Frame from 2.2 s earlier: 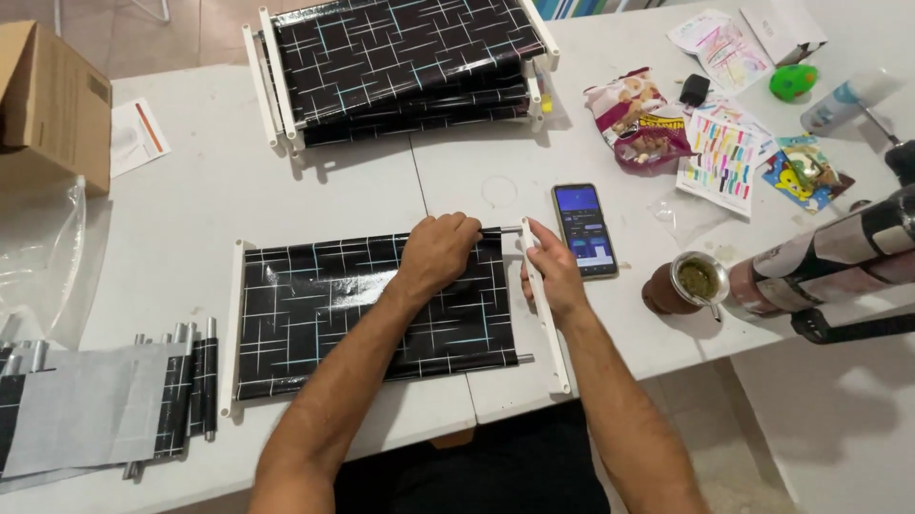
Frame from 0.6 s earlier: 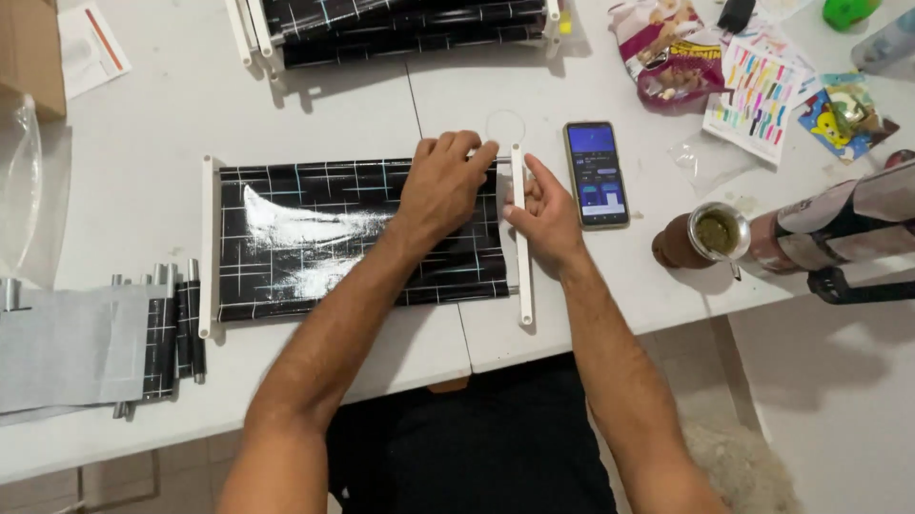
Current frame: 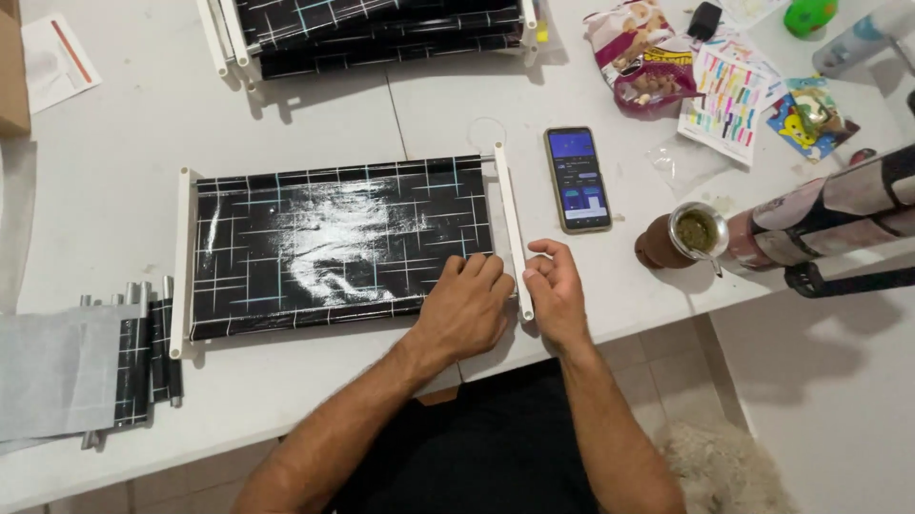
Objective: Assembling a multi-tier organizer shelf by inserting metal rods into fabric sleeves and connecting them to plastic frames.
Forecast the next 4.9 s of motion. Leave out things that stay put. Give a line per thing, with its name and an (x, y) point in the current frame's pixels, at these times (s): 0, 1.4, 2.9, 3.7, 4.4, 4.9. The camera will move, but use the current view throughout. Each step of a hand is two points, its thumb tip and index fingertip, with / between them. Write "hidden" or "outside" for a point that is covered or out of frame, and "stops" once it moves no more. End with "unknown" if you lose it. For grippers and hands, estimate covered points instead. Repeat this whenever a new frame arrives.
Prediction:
black patterned fabric shelf panel: (345, 248) (355, 239) (412, 262) (396, 239) (386, 290) (385, 321)
white plastic side rail: (513, 231) (524, 224) (604, 216) (613, 182) (596, 239) (615, 259)
left hand: (504, 305)/(500, 297) (520, 303)/(514, 302) (174, 276)/(201, 288) (137, 275)/(158, 269) (44, 306)/(61, 227) outside/(17, 398)
right hand: (529, 272)/(530, 249) (519, 264)/(535, 258) (595, 222)/(578, 248) (550, 237)/(588, 213) (643, 211)/(615, 153) (701, 222)/(669, 231)

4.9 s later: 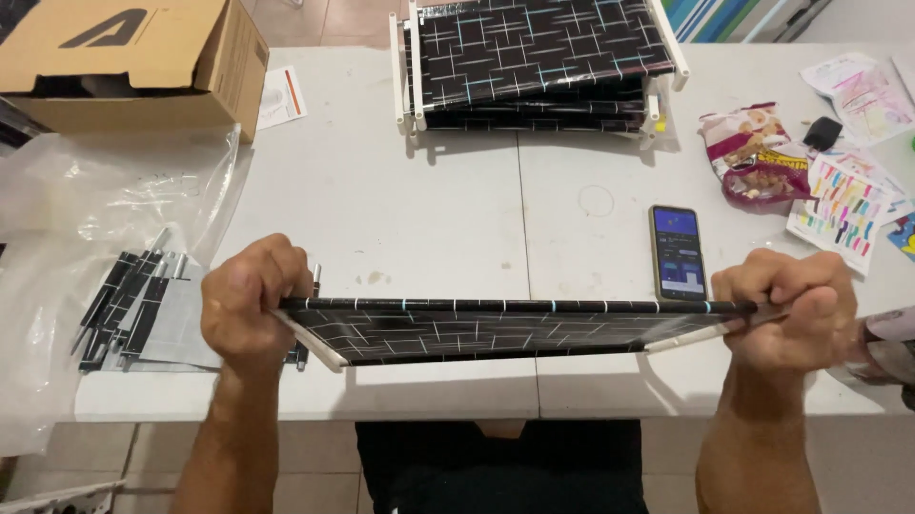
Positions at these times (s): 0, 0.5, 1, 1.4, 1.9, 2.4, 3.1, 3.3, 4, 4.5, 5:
black patterned fabric shelf panel: (503, 327) (505, 315) (507, 282) (508, 262) (473, 30) (522, 51) stops
white plastic side rail: (708, 334) (697, 325) (683, 273) (709, 244) outside (664, 51) stops
maroon snack bag: (755, 156) (755, 156) (755, 156) (755, 156) (755, 156) (755, 156) (755, 156) (765, 163) (731, 152) (736, 152) (758, 157)
left hand: (247, 270)/(266, 308) (258, 282)/(280, 312) (346, 299)/(357, 331) (325, 294)/(347, 329) (325, 117)/(354, 128) (408, 74)/(383, 64) (723, 131)/(731, 95) (732, 115)/(738, 112) (744, 195)/(750, 189) (745, 196)/(742, 196) (774, 160)/(777, 174)
right hand: (823, 287)/(786, 295) (800, 283)/(768, 293) (645, 322)/(635, 335) (697, 299)/(662, 329) (578, 361)/(591, 335) (566, 367)/(578, 354) (602, 353)/(602, 366) (565, 367)/(555, 377) (551, 375)/(545, 375) (552, 373)/(541, 377) (570, 369)/(566, 376)

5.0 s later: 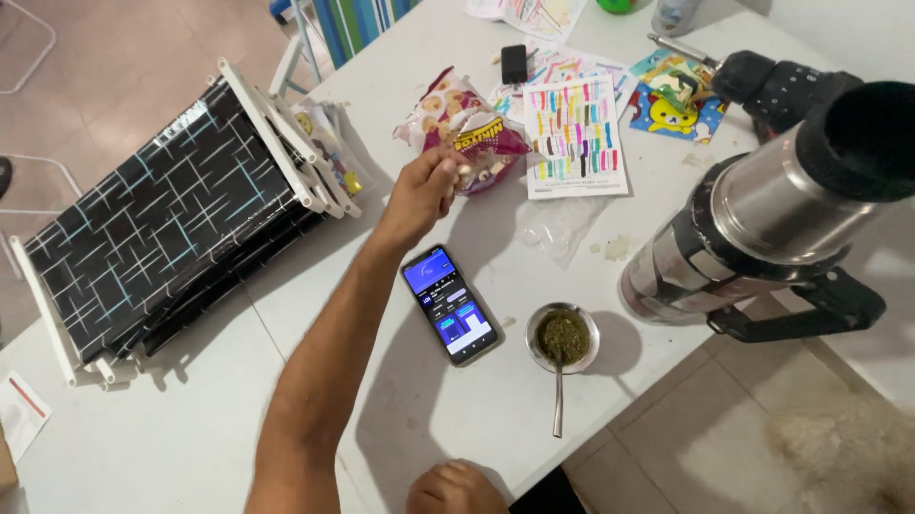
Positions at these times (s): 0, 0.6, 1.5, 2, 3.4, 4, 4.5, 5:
small pale cookie: (463, 168) hidden hidden hidden hidden (278, 493) outside outside
left hand: (452, 160)/(467, 169) (373, 494)/(388, 463) (258, 494)/(282, 470) (261, 500)/(288, 476) (260, 497)/(293, 503) (257, 483)/(288, 490) (277, 481)/(284, 490) outside
right hand: (420, 498)/(421, 507) (399, 430)/(378, 465) (347, 430)/(345, 372) (413, 329)/(450, 259) outside unknown

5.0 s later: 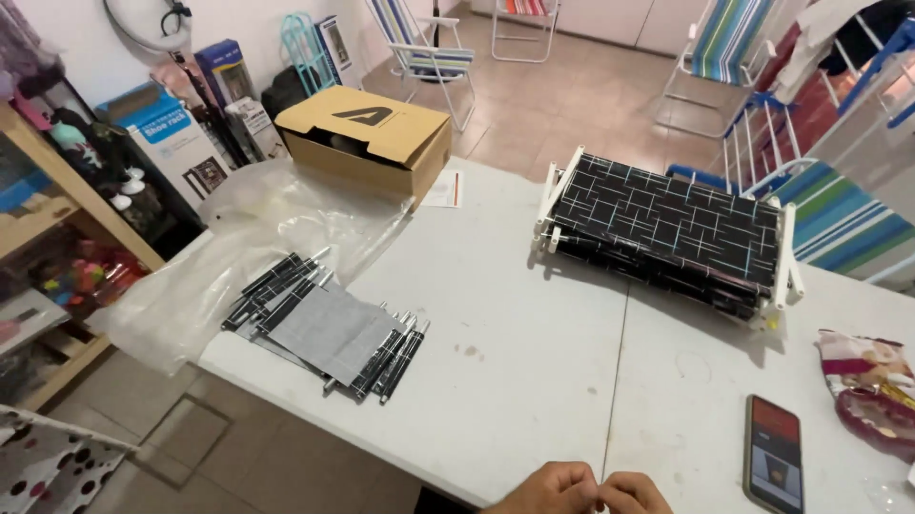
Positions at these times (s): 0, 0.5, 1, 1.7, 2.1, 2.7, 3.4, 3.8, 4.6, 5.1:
small pale cookie: (536, 453) (522, 482) (524, 488) hidden hidden outside (702, 510) outside outside outside
left hand: (597, 482)/(595, 504) (526, 490)/(533, 475) (519, 454)/(530, 496) unknown
right hand: (602, 492)/(601, 506) outside/(644, 511) outside outside outside outside outside outside outside outside

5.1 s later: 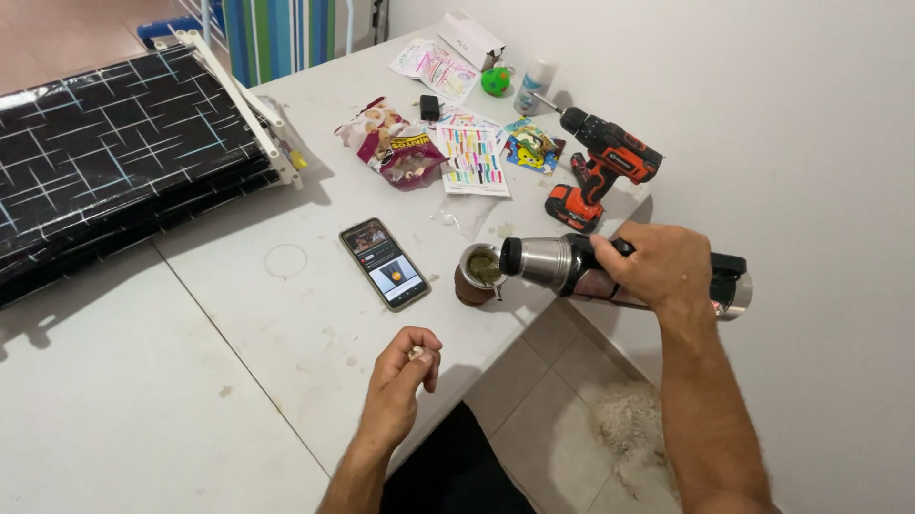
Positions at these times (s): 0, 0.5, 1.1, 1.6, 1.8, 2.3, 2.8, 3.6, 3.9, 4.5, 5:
patterned steel thermos: (612, 271) (590, 286) (580, 189) (576, 208) stops
brown mate cup with metal straw: (479, 273) (479, 273) (479, 273) (479, 273) (479, 273) (472, 279) (379, 377) (334, 461) (320, 491) outside (338, 510)
small pale cookie: (417, 353) (418, 348) (439, 350) (448, 325) (450, 335) (409, 343) (314, 405) (273, 445) (266, 461) (237, 482) (276, 458)
left hand: (427, 355)/(439, 353) (423, 348)/(443, 327) (445, 353)/(456, 343) (452, 329)/(460, 318) (455, 340)/(461, 328) (414, 344)/(421, 334) (319, 406)/(324, 392) (279, 445)/(284, 428) (271, 462)/(276, 442) (245, 484)/(250, 463) (282, 459)/(287, 439)
right hand: (600, 237)/(626, 256) (619, 242)/(622, 261) (642, 185)/(643, 212) (610, 247)/(639, 241) (488, 305)/(519, 234) (456, 301)/(493, 233) (369, 443)/(400, 293) outside/(352, 356) outside/(334, 381) outside/(297, 426) outside/(367, 405)

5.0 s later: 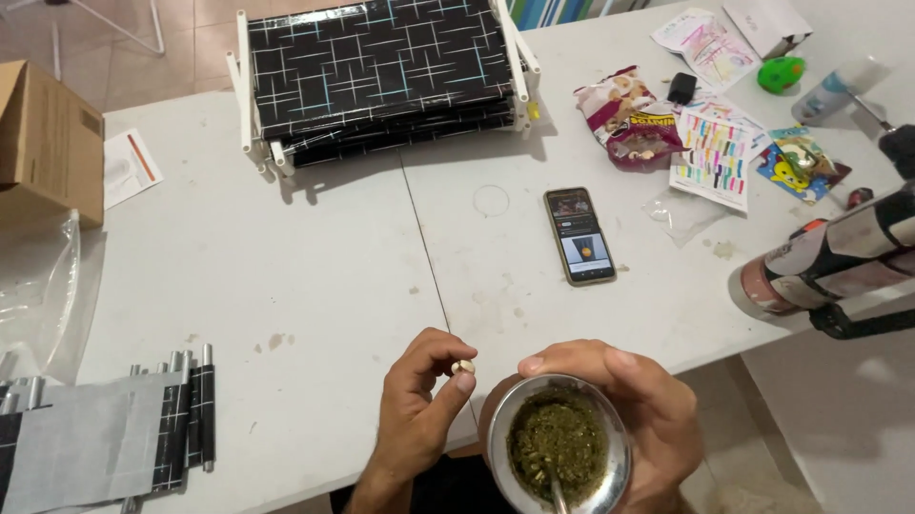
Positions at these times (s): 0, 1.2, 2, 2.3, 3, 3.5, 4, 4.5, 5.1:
black patterned fabric shelf panel: (379, 63) (379, 63) (392, 60) (392, 53) (391, 255) (364, 274) (349, 294) stops
white plastic side rail: (512, 46) (512, 46) (515, 35) (521, 26) (556, 212) (497, 242) (497, 261) stops
brown mate cup with metal straw: (553, 443) (693, 291) stops
left hand: (469, 371)/(475, 356) (526, 473)/(531, 480) (390, 135)/(390, 112) (376, 103)/(392, 93) (356, 304)/(369, 310) (384, 343)/(369, 313) (502, 218)/(528, 209) (549, 215)/(589, 208) (551, 214)/(599, 219)
right hand: outside/(622, 363) (674, 299)/(749, 261) (575, 359)/(591, 356) (570, 365)/(582, 364) (572, 359)/(581, 360) (568, 357)/(578, 351) (554, 353)/(558, 353) (566, 347)/(569, 360) (561, 350)/(564, 356)

